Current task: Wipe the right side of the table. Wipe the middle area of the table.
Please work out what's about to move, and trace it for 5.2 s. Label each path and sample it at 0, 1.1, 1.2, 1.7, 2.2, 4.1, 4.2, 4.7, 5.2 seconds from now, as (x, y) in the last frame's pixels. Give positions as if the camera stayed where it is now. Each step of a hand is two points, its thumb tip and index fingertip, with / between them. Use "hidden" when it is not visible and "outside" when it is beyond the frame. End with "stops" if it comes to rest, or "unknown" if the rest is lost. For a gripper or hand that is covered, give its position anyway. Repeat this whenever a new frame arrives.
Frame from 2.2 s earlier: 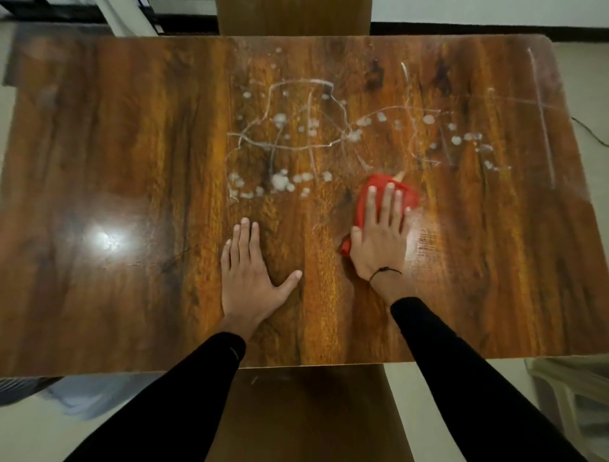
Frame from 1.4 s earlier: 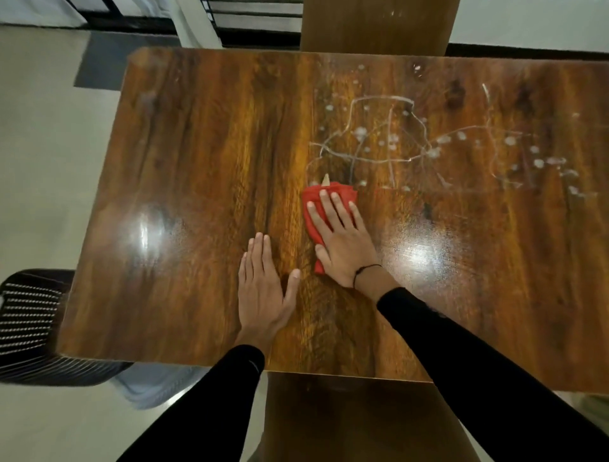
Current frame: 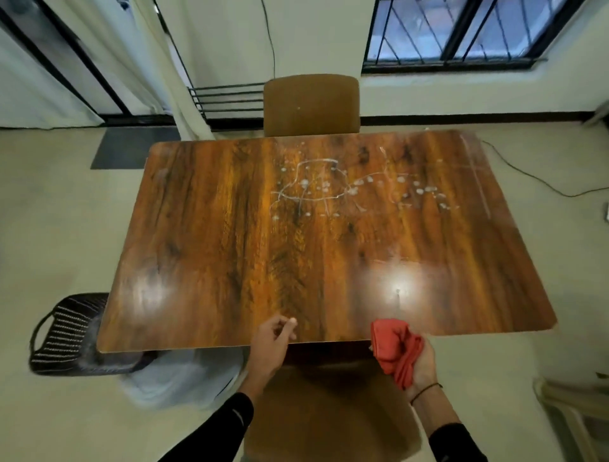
red cleaning cloth: (396, 349) (392, 333) (363, 320) (261, 261) (233, 273) (586, 216) (568, 210) (486, 222) (467, 243)
left hand: (292, 322)/(295, 331) (338, 339)/(341, 343) (317, 338)/(320, 340) (253, 313)/(256, 314) (235, 331)/(238, 330) (586, 207)/(573, 203) (558, 206)/(564, 198) (477, 293)/(457, 293) (489, 311)/(473, 322)
right hand: (415, 334)/(390, 326) (396, 313)/(386, 315) (365, 300)/(355, 305) (258, 246)/(258, 249) (228, 266)/(228, 261) (584, 207)/(574, 201) (571, 207)/(549, 200) (503, 233)/(468, 217) (485, 260)/(459, 252)

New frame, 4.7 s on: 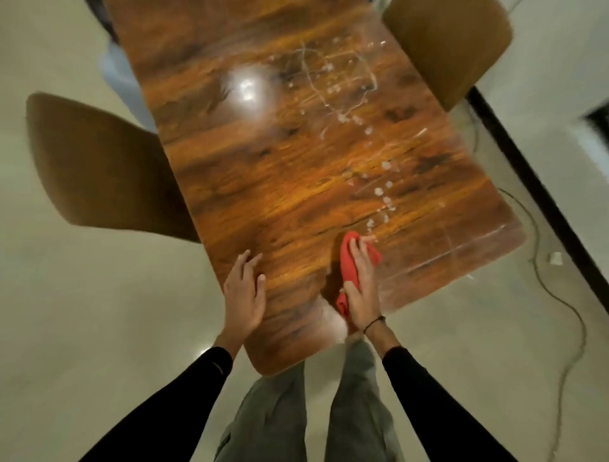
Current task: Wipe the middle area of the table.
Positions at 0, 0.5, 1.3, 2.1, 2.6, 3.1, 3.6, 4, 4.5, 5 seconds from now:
red cleaning cloth: (354, 263) (327, 259) (337, 265) (394, 245) (464, 224) (506, 211) (420, 182) (440, 161) (409, 187) (362, 218)
left hand: (261, 273)/(257, 257) (246, 292)/(229, 278) (252, 292)/(229, 278) (344, 253)/(329, 230) (349, 258)/(330, 230) (350, 261)/(332, 233) (349, 260)/(330, 231) (347, 259)/(325, 230) (349, 258)/(321, 229) (350, 259)/(318, 229)
right hand: (345, 284)/(354, 243) (316, 286)/(309, 250) (331, 292)/(321, 256) (392, 273)/(381, 237) (441, 242)/(459, 208) (493, 203)/(519, 194) (401, 207)/(409, 170) (423, 177)/(439, 149) (404, 210)/(399, 174) (370, 243)/(350, 215)

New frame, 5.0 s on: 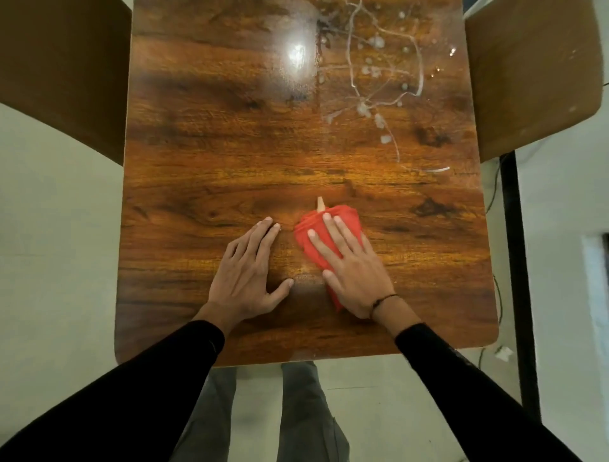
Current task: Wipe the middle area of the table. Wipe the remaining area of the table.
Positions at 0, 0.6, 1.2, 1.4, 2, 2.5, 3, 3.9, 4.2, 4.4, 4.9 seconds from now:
red cleaning cloth: (328, 236) (330, 264) (292, 249) (234, 220) (362, 263) (307, 357) (420, 368) (522, 294) (526, 265) (528, 247) (534, 201)
left hand: (291, 277)/(271, 226) (275, 284)/(262, 219) (190, 287)/(155, 242) (197, 291)/(149, 243) (201, 297)/(151, 243) (192, 354)/(173, 338) (229, 390)/(213, 397) (385, 312)/(371, 320) (492, 286)/(478, 296) (505, 275)/(491, 286) (447, 252)/(435, 251)
right hand: (324, 269)/(316, 227) (333, 296)/(313, 259) (289, 280)/(276, 238) (224, 250)/(215, 207) (340, 284)/(354, 248) (318, 330)/(309, 337) (439, 359)/(407, 338) (557, 279)/(508, 269) unknown

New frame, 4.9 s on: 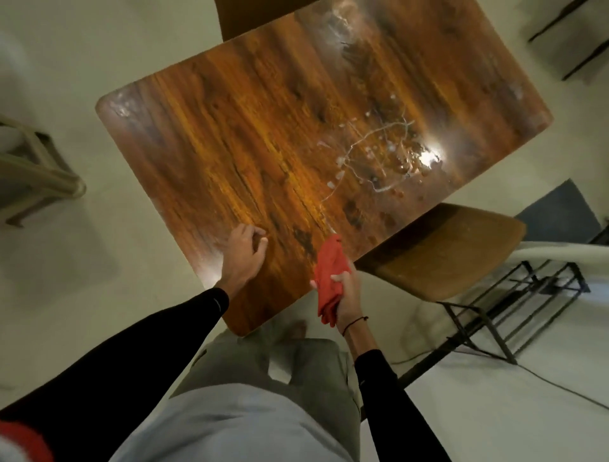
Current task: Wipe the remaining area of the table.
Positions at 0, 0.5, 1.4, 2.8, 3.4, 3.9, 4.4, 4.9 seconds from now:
red cleaning cloth: (331, 276) (278, 214) (306, 209) (418, 186) (459, 152) (452, 137) (389, 135) (363, 120)
left hand: (265, 239)/(264, 236) (254, 225)/(247, 215) (268, 173)/(259, 156) (328, 182)/(316, 168) (333, 183)/(316, 167) (336, 186)/(316, 167) (349, 169)/(329, 149) (354, 164)/(334, 130)
right hand: (331, 272)/(337, 254) (269, 240)/(265, 211) (305, 235)/(293, 209) (393, 192)/(415, 176) (449, 172)/(450, 148) (427, 141)/(451, 128) (379, 162)/(379, 133) (360, 144)/(354, 114)

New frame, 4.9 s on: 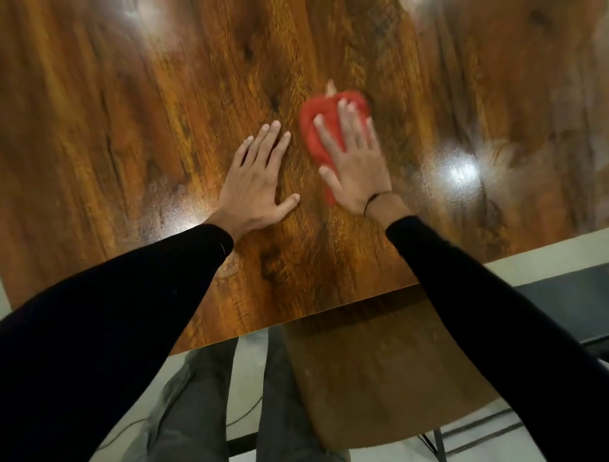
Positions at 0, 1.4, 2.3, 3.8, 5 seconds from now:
red cleaning cloth: (335, 126) (427, 193) (568, 190) outside outside
left hand: (300, 191)/(282, 129) (401, 183)/(386, 156) (507, 167)/(492, 138) (526, 41)/(506, 18) outside
right hand: (321, 162)/(323, 112) (414, 223)/(419, 181) (548, 216)/(566, 174) (593, 42)/outside outside

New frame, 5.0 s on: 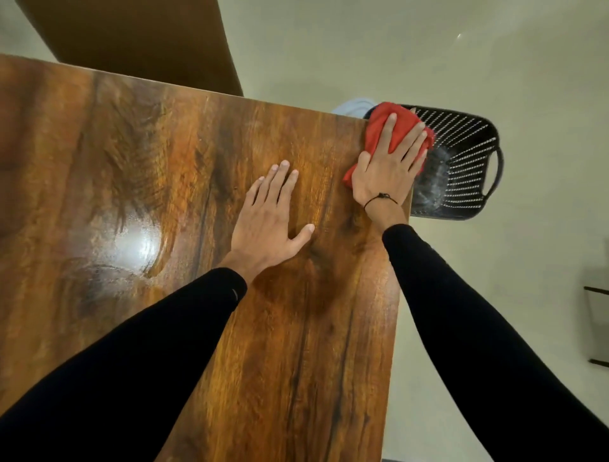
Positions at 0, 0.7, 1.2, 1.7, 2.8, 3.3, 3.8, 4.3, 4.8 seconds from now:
red cleaning cloth: (396, 134) (248, 126) (156, 101) (178, 110) (326, 130) (391, 171) (257, 234) (278, 375) (266, 395)
left hand: (311, 220)/(288, 168) (306, 214)/(267, 192) (300, 204)/(263, 178) (214, 179)/(151, 163) (167, 170)/(87, 157) (203, 204)/(162, 160) (185, 238)/(184, 212) (209, 335)/(216, 341) outside/(285, 425)
right hand: (368, 155)/(399, 118) (265, 153)/(228, 122) (158, 128)/(127, 91) (190, 139)/(158, 105) (324, 154)/(320, 113) (374, 192)/(397, 161) (256, 264)/(247, 227) (304, 358)/(286, 345) (292, 390)/(269, 390)

